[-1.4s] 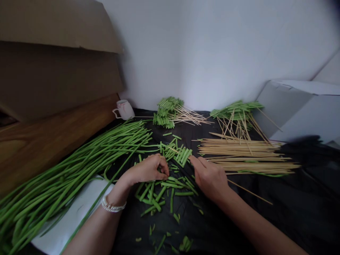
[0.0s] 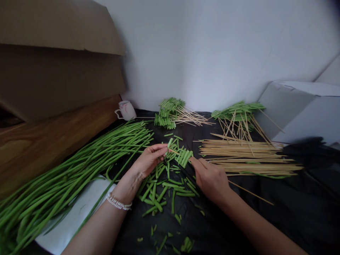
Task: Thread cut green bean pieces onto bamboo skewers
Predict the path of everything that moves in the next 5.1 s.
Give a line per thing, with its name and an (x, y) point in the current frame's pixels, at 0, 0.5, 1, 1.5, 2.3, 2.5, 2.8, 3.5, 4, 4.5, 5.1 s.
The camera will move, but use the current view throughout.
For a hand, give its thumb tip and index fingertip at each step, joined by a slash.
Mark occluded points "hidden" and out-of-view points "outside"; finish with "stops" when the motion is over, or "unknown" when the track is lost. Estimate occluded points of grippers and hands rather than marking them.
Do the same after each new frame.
cut green bean piece: (169, 145) (170, 145) (170, 145) (171, 147) (179, 152) (182, 150) (182, 150) (173, 157) (179, 152) stops
left hand: (169, 149)/(169, 147) (170, 149)/(170, 146) (169, 149)/(169, 146) (171, 150)/(170, 148) (176, 153)/(177, 154) (179, 160)/(178, 156) (179, 160)/(178, 159) (172, 159)/(174, 159) (176, 183)/(176, 181) (175, 158)/(176, 155) (168, 148)/(170, 145)

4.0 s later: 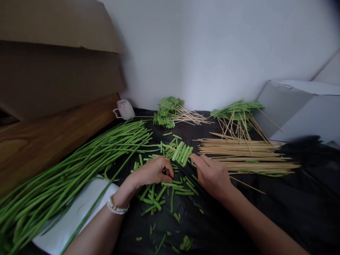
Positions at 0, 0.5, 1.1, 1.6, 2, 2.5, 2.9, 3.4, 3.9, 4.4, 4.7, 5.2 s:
bamboo skewer with green bean pieces: (186, 157) (188, 154) (187, 156) (188, 156) (187, 157) (187, 157) (186, 158) (187, 158) (192, 150) (192, 150) (194, 149) (255, 107)
cut green bean piece: hidden hidden (167, 145) (167, 144) (168, 145) (168, 145) (169, 146) (171, 148) (182, 145) (182, 145) (186, 141) hidden
cut green bean piece: hidden hidden hidden hidden hidden hidden hidden hidden hidden hidden (173, 154) (163, 149)
left hand: (174, 182)/(175, 180) (174, 157)/(175, 154) (167, 147)/(169, 144) (167, 147)/(169, 146) (168, 147)/(169, 146) (168, 147)/(169, 146) (170, 149)/(170, 148) (173, 151)/(173, 152) (176, 177)/(175, 174) (172, 190)/(173, 184) (174, 161)/(175, 155) (171, 154)/(167, 151)
right hand: (199, 163)/(190, 156) (200, 162)/(192, 155) (198, 164)/(190, 157) (198, 163)/(190, 157) (198, 163)/(190, 157) (197, 164)/(190, 158) (197, 165)/(190, 158) (197, 165)/(189, 159) (202, 160)/(195, 153) (202, 159)/(196, 152) (202, 155)/(196, 152) (249, 122)/(234, 121)

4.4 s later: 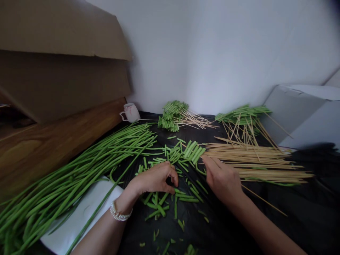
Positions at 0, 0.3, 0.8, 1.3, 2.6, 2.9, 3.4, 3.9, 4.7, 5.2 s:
bamboo skewer with green bean pieces: (197, 154) (200, 153) (264, 113) outside (197, 152) (193, 165) (183, 183) (188, 178) (189, 177) (190, 174)
cut green bean piece: hidden (178, 157) (169, 152) (169, 152) hidden hidden hidden hidden hidden hidden
left hand: (176, 194)/(178, 188) (179, 165)/(180, 159) (176, 158)/(172, 155) (176, 158)/(173, 153) (171, 153)/(174, 143) (172, 156)/(177, 149) (169, 156)/(173, 161) (164, 149)/(168, 148) (122, 161)/(130, 141) (129, 154)/(131, 140)
right hand: (208, 163)/(201, 156) (208, 159)/(202, 156) (258, 128)/(243, 127) outside (200, 154)/(200, 163) (195, 161)/(188, 152) (183, 167)/(184, 160) (189, 166)/(188, 157) (191, 166)/(190, 157) (192, 163)/(192, 155)

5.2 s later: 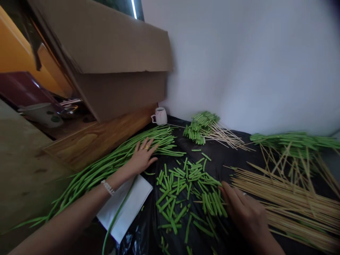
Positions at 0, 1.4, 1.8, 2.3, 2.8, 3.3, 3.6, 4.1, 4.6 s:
bamboo skewer with green bean pieces: (218, 204) (239, 193) (237, 192) (246, 191) (245, 190) (244, 189) stops
pile of cut green bean pieces: (182, 187) (186, 181) (184, 179) (187, 178) (190, 183) (195, 173) (200, 183) stops
left hand: (156, 158)/(160, 145) (191, 195)/(202, 186) outside (227, 209)/(231, 197) (199, 167)/(200, 167) (221, 184)/(221, 183) (199, 152)/(199, 149) (197, 152)/(199, 151) (206, 158)/(204, 155)
right hand: (221, 191)/(223, 183) (243, 183)/(246, 176) (242, 183)/(245, 176) (250, 181)/(252, 173) (251, 180)/(252, 174) (250, 180)/(251, 174) (249, 180)/(251, 173) (247, 179)/(250, 174) (246, 180)/(248, 174)

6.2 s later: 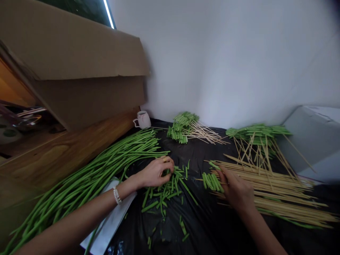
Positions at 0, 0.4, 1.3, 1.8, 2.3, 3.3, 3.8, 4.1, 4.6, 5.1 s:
bamboo skewer with green bean pieces: (216, 183) (217, 183) (216, 183) (216, 183) (217, 183) (225, 179) (214, 173) (207, 170) (195, 163) (188, 173)
pile of cut green bean pieces: (165, 188) (160, 177) (161, 177) (161, 176) (163, 183) (159, 176) (161, 181) stops
left hand: (170, 174)/(173, 173) (186, 186)/(185, 187) (191, 191)/(190, 191) (180, 209)/(191, 192) (189, 172)/(194, 163) (196, 179)/(196, 180) (202, 173)/(202, 173) (204, 175)/(204, 174) (177, 154)/(180, 155) (178, 165)/(180, 166)
right hand: (219, 172)/(220, 166) (220, 172)/(221, 166) (219, 173)/(220, 167) (218, 173)/(220, 168) (219, 172)/(220, 167) (227, 170)/(229, 164) unknown

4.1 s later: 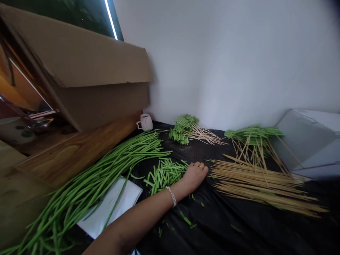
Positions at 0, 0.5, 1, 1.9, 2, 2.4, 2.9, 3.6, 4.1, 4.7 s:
bamboo skewer with green bean pieces: (208, 166) (197, 160) (191, 170) (194, 166) (193, 167) (192, 168) (192, 168) (191, 169) (201, 161) (196, 163)
cut green bean piece: hidden hidden hidden (173, 154) (175, 155) (177, 156) (176, 156) (179, 160) (191, 154) (186, 158)
left hand: (205, 172)/(205, 172) (180, 153)/(183, 154) (181, 162)/(183, 164) (173, 156)/(173, 154) (174, 157)/(174, 155) (176, 160)/(176, 156) (176, 160)/(175, 157) (179, 164)/(178, 162) (174, 156)/(175, 154) (177, 159)/(179, 157)

